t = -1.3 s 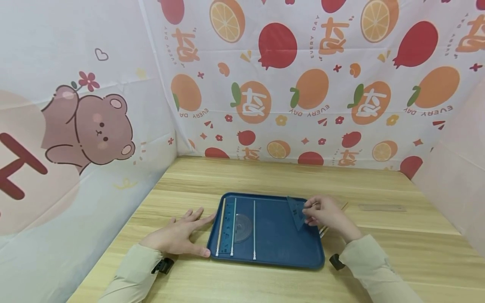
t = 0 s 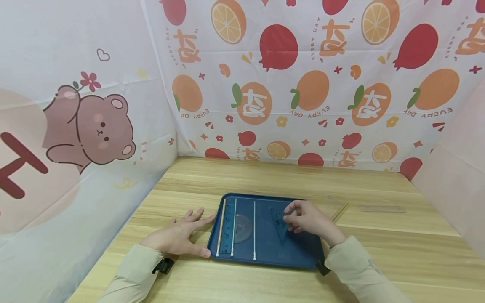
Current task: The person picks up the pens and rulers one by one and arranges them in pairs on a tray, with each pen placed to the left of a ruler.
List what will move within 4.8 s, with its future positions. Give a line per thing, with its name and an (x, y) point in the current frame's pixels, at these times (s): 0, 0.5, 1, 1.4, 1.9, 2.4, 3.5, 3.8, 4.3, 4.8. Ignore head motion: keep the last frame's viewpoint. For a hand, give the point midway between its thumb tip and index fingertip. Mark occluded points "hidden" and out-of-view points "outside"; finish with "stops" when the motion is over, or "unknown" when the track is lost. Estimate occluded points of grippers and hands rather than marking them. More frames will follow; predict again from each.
blue triangle ruler: (280, 224) (274, 225) (270, 226) (267, 228) (265, 229) (264, 230) stops
right hand: (272, 218) (267, 223) (263, 227) (262, 229) (260, 231) (260, 233) (258, 233) (258, 234) (262, 231) (269, 225)

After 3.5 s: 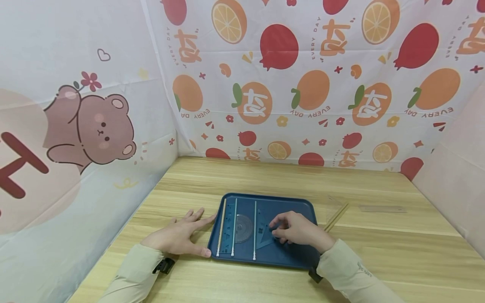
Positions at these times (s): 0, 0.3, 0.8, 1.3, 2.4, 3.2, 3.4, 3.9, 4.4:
right hand: (258, 233) (258, 234) (262, 231) (269, 225) (292, 212) (309, 208) (313, 208) (322, 208) (326, 210)

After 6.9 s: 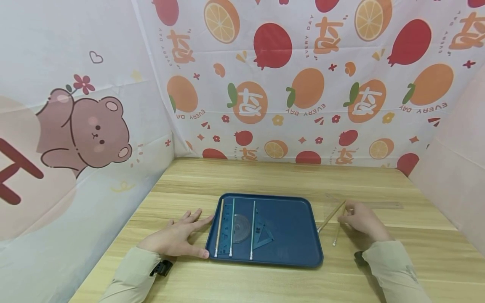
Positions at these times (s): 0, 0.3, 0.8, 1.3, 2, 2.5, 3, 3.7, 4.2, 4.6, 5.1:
wooden pencil with white tip: (339, 225) (342, 226) (345, 227) (349, 228) (354, 227) (357, 227) (354, 217) (342, 212) (334, 211) (330, 211) (325, 212)
right hand: (332, 220) (332, 217) (335, 215) (338, 217) (341, 221) (343, 214) (345, 204) (335, 199) (325, 198) (321, 197) (314, 196)

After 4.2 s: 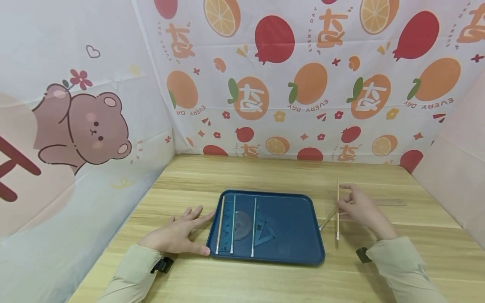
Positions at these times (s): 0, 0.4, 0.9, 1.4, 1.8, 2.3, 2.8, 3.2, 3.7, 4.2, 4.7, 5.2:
wooden pencil with white tip: (337, 210) (333, 209) (327, 209) (319, 211) (312, 212) (302, 214) (293, 219) (286, 224) (282, 227) (279, 228) stops
right hand: (328, 195) (323, 195) (316, 194) (308, 194) (300, 196) (289, 198) (279, 203) (272, 208) (266, 212) (263, 214) stops

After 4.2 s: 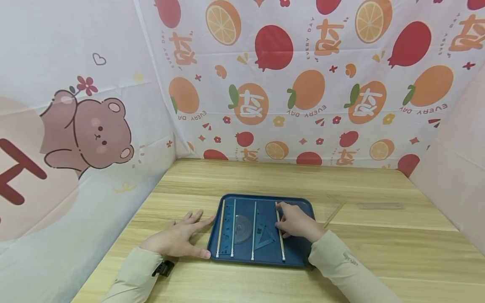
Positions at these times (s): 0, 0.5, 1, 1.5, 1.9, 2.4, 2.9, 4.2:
right hand: (263, 216) (263, 218) (262, 219) (261, 220) (264, 218) (278, 211) (301, 201) (354, 199)

